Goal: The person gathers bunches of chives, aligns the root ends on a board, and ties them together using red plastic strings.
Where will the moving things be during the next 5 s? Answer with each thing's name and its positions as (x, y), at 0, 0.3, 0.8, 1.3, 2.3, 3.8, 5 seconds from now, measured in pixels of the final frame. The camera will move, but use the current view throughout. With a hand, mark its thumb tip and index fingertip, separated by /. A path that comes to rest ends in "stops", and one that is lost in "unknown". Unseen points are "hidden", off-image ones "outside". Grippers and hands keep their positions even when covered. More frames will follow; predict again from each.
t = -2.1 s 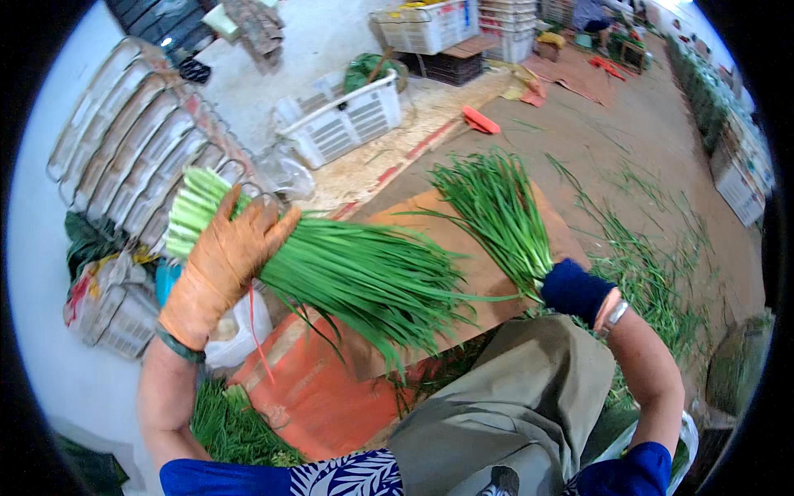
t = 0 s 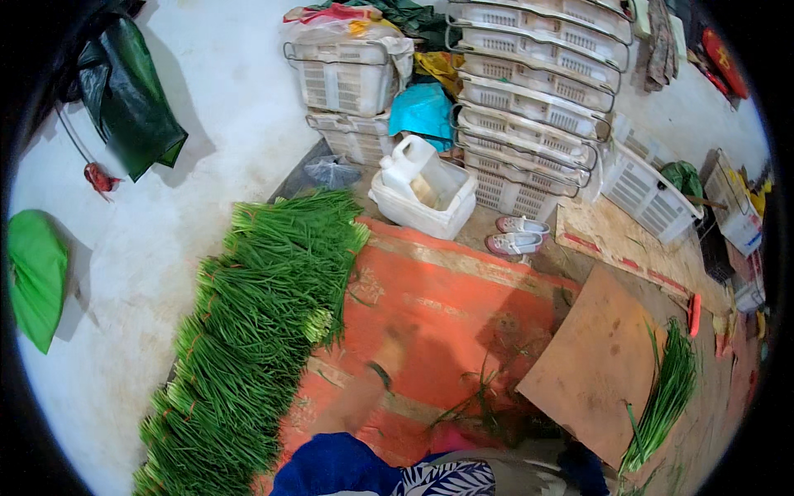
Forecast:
red plastic string: hidden hidden hidden hidden hidden outside (647, 434)
left hand: (409, 325)/(403, 313) (542, 387)/(544, 375) (610, 431)/(619, 422) outside outside outside (678, 391)/(678, 407)
right hand: (567, 461)/(573, 441) (574, 475)/(583, 462) unknown

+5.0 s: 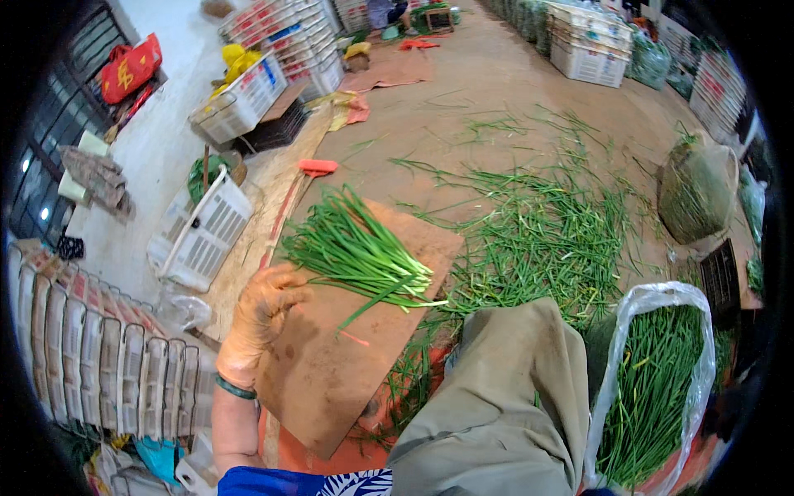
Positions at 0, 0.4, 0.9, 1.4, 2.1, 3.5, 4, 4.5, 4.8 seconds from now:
small bunch of chives: (357, 252) (357, 252) (357, 252) (357, 252) (357, 246) (540, 191) (342, 190) (360, 228) (304, 262)
red plastic string: (347, 335) (310, 338) stops
single chive stalk: (391, 298) (391, 298) (390, 296) (341, 187) hidden hidden hidden hidden hidden
left hand: (296, 303)/(312, 297) (301, 353)/(313, 330) (356, 336)/(347, 322) (336, 289)/(343, 289) (306, 289)/(313, 284) (502, 323)/(491, 309) (426, 229)/(409, 191) (371, 270)/(360, 251) (360, 252)/(349, 240)
right hand: (598, 491)/(605, 481) (476, 331)/(482, 326) (447, 310)/(451, 305) (403, 238)/(408, 248) (397, 306)/(417, 287) (547, 250)/(536, 247) (438, 301)/(438, 240) (374, 300)/(375, 277) (403, 314)/(400, 242)

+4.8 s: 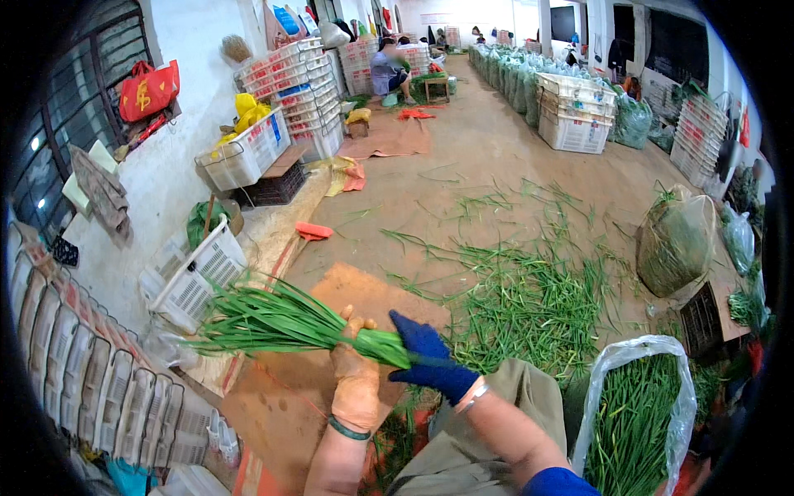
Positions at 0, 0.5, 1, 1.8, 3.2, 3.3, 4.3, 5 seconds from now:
small bunch of chives: (304, 326) (422, 291) (564, 271) (453, 444) (391, 397) stops
single chive stalk: hidden hidden hidden hidden hidden hidden (644, 410) (619, 426)
left hand: (357, 323)/(347, 311) (479, 312)/(482, 298) (581, 309)/(555, 210) (466, 465)/(492, 428) (548, 436)/(578, 404) (560, 451)/(599, 422) (661, 404)/(663, 407) (615, 451)/(614, 455)
right hand: (392, 378)/(393, 315) (542, 300)/(535, 276) (595, 239)/(598, 238) (589, 301)/(577, 259) outside outside (624, 466)/(635, 454) (611, 491)/(628, 471)

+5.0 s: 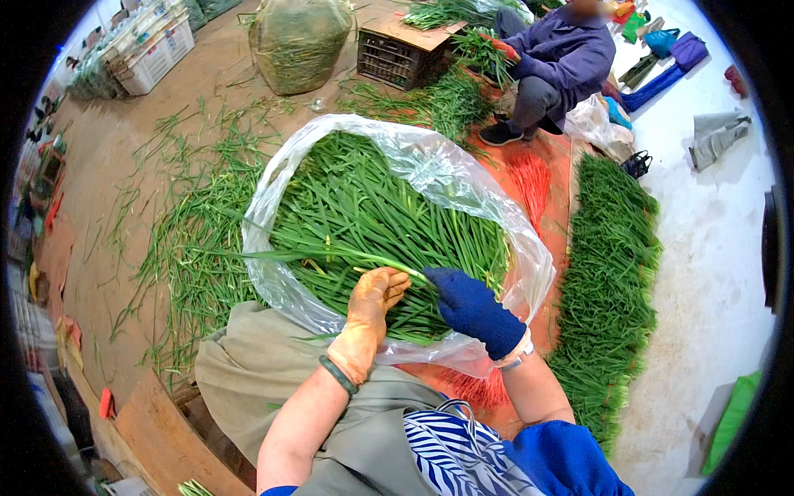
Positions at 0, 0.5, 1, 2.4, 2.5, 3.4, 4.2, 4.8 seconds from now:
single chive stalk: (354, 255) (353, 237) hidden hidden hidden hidden hidden hidden
large bunch of chives: hidden hidden hidden (405, 276) (416, 271) (391, 278) (377, 275) (283, 199)
left hand: (386, 272)/(395, 269) (431, 323)/(410, 289) (446, 378)/(470, 367) (458, 315)/(487, 316) (448, 318)/(476, 320) (422, 332)/(447, 334) (384, 328)/(421, 327) (288, 362)/(374, 281)
right hand: (441, 300)/(430, 270) (431, 254)/(435, 250) (493, 325)/(497, 312) (458, 323)/(474, 273) (449, 335)/(456, 300) (439, 366)/(441, 330) (447, 333)/(463, 291) (474, 295)/(469, 271)

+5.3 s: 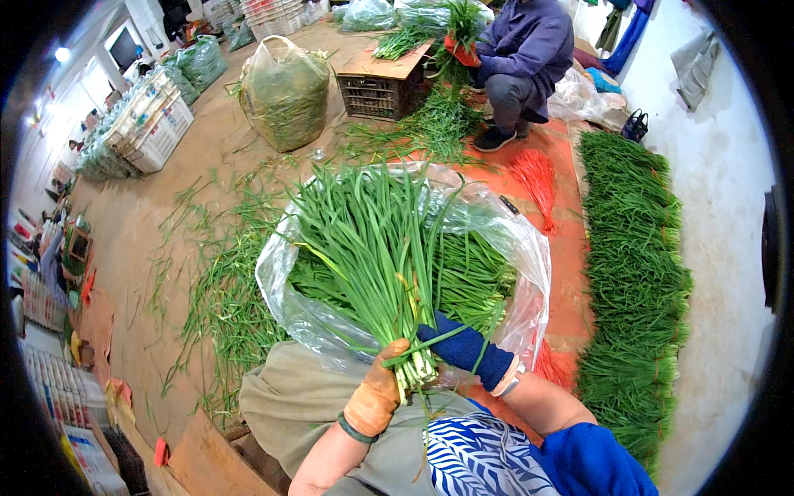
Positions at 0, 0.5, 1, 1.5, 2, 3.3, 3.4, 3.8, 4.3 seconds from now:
large bunch of chives: (378, 273) (372, 270) (298, 232) (115, 306) (193, 365) (121, 365) (120, 364) (217, 379) (186, 383)
left hand: (400, 342)/(423, 345) (388, 349)/(418, 340) (352, 377)/(309, 320) (177, 358)/(127, 316) (210, 373)/(198, 362) (109, 394)/(105, 361) (113, 389)/(111, 358) (235, 374)/(227, 371) (187, 376)/(190, 371)
right hand: (416, 333)/(419, 321) (452, 307)/(434, 294) (326, 259)/(316, 251) (149, 349)/(131, 305) (215, 362)/(205, 353) (165, 386)/(152, 383) (165, 388)/(154, 384) (244, 385)/(229, 382) (267, 312)/(271, 303)

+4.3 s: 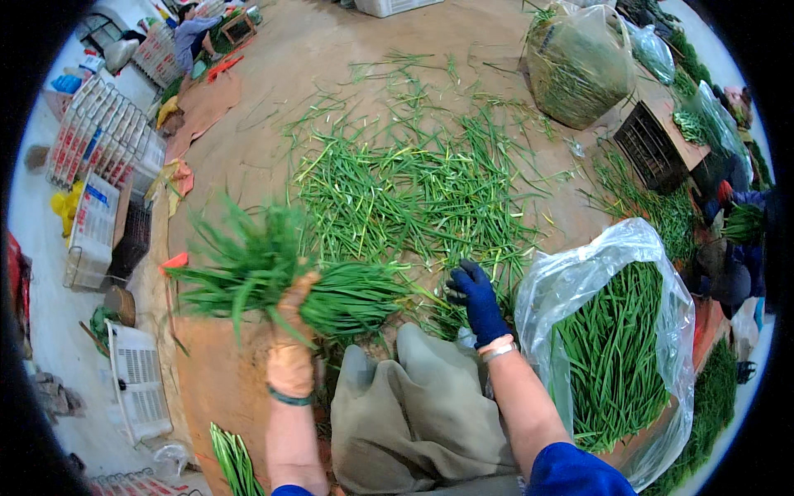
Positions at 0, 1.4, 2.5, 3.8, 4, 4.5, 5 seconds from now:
large bunch of chives: (292, 285) (131, 298) outside (160, 442) (288, 453) (308, 419) (307, 420)
right hand: (456, 275)/(459, 263) (327, 378)/(301, 206) (294, 449)/(274, 429) (383, 447)/(352, 432) (427, 453)/(429, 437) (469, 386)/(462, 373) (364, 431)/(365, 382)

